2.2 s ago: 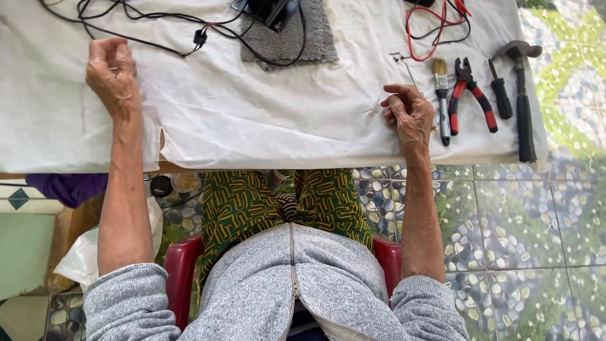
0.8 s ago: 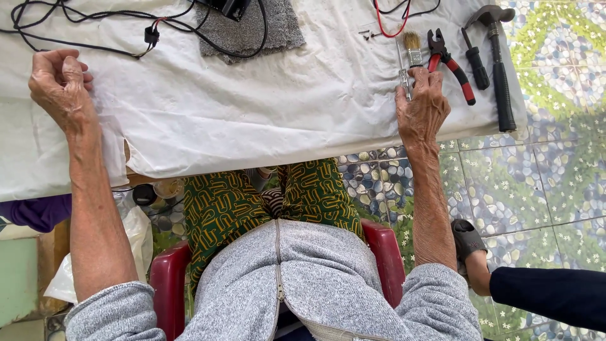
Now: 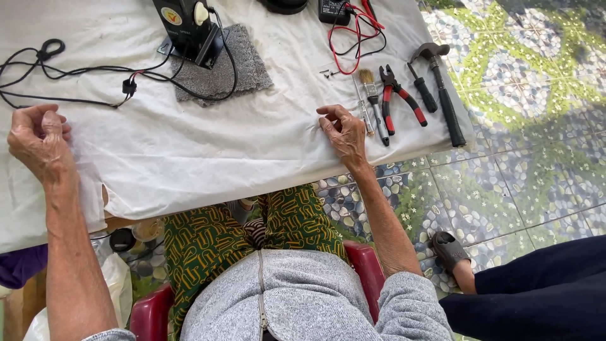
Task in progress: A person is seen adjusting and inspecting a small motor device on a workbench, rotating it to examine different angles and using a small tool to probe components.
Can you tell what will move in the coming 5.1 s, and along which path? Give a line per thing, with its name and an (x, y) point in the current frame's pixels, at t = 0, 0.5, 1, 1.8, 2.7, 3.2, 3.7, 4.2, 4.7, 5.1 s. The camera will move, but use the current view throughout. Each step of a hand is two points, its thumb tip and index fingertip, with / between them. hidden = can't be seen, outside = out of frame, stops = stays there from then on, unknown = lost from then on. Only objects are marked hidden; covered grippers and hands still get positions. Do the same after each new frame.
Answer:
left hand: (50, 116)/(54, 108) (47, 114)/(52, 107) (44, 115)/(50, 108) (42, 119)/(47, 111) (43, 117)/(49, 109) (43, 116)/(49, 110) (45, 118)/(50, 110) (45, 118)/(51, 111) (43, 118)/(48, 111) (36, 115)/(40, 109)
right hand: (322, 118)/(319, 111) (175, 194)/(154, 176) (275, 121)/(270, 113) (283, 120)/(275, 111) (213, 150)/(203, 136) (259, 126)/(253, 117) (262, 125)/(254, 118) stops

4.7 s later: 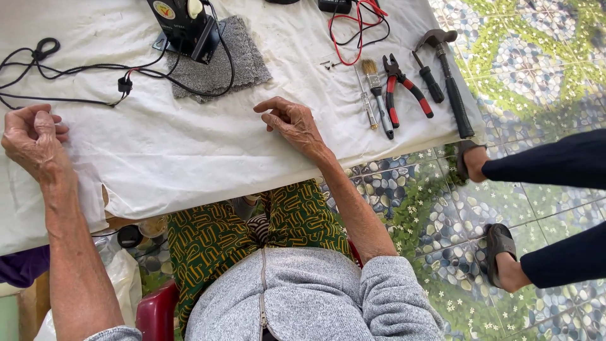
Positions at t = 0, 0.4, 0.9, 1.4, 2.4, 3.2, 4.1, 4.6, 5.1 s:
left hand: (43, 116)/(48, 108) (36, 113)/(40, 107) (21, 113)/(31, 108) (30, 111)/(38, 105) (32, 112)/(40, 106) (32, 112)/(43, 108) (67, 80)/(72, 73) unknown

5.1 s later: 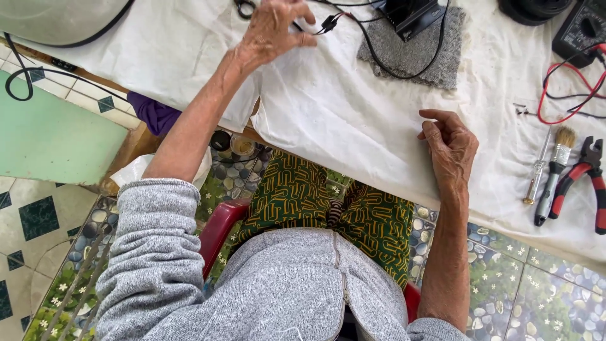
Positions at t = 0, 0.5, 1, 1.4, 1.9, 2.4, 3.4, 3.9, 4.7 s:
black power cord with connector: (329, 23) (304, 4) outside outside outside outside (284, 16) (283, 19) (292, 19)
black motor device with round sticker: (412, 14) (412, 14) (412, 14) (412, 14) outside (409, 0) outside stops
left hand: (315, 47)/(308, 29) (275, 4)/(281, 7) (258, 1)/(259, 6) (259, 3)/outside outside (244, 8)/outside (246, 7)/outside (248, 7)/outside outside
right hand: (428, 125)/(422, 114) (427, 126)/(421, 115) (426, 126)/(419, 116) (437, 10)/outside outside outside (516, 80)/(520, 76) (523, 116)/(530, 115) (485, 41)/(488, 34)

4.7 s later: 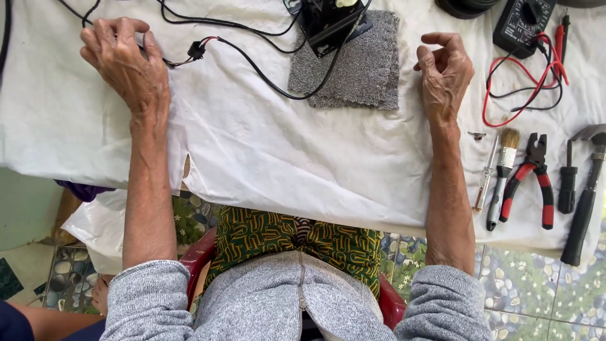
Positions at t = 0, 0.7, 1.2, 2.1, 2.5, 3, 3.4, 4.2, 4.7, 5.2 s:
black motor device with round sticker: (331, 23) (331, 23) (331, 23) (331, 23) (331, 23) (331, 23) (331, 23) (331, 23) (331, 23) (332, 3)
left hand: (150, 34)/(144, 29) (155, 35)/(145, 30) (156, 36)/(146, 29) (155, 34)/(146, 28) (156, 36)/(146, 29) (155, 36)/(146, 29) (155, 35)/(145, 27) (155, 35)/(147, 27) (177, 24)/(169, 17) (340, 23)/outside
right hand: (421, 50)/(424, 43) (417, 57)/(416, 48) (417, 58)/(417, 48) (419, 58)/(416, 50) (418, 60)/(417, 51) (417, 61)/(416, 52) (418, 61)/(415, 53) (417, 60)/(415, 53) (415, 57)/(412, 55) (414, 58)/(411, 56)

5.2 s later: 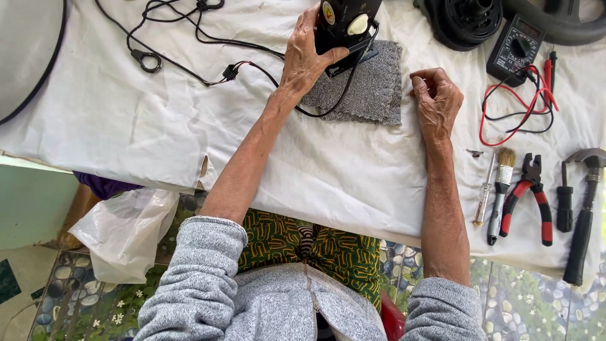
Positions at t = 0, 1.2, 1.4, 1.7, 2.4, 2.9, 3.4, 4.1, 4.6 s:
black motor device with round sticker: (346, 27) (373, 47) (371, 48) (369, 47) (367, 51) (369, 55) (376, 55) stops
left hand: (351, 45)/(321, 1) (369, 71)/(341, 45) (367, 73)/(342, 44) (367, 73)/(344, 45) (369, 73)/(345, 39) (376, 81)/(351, 52) (356, 40)/(358, 27) (375, 27)/(378, 14) (374, 28)/(378, 17)
right hand: (417, 78)/(414, 77) (428, 56)/(428, 65) (397, 36)/(409, 53) (399, 28)/(405, 45) (399, 30)/(410, 39) (406, 39)/(415, 49) (418, 44)/(420, 51) (414, 46)/(419, 55) (411, 49)/(422, 51)

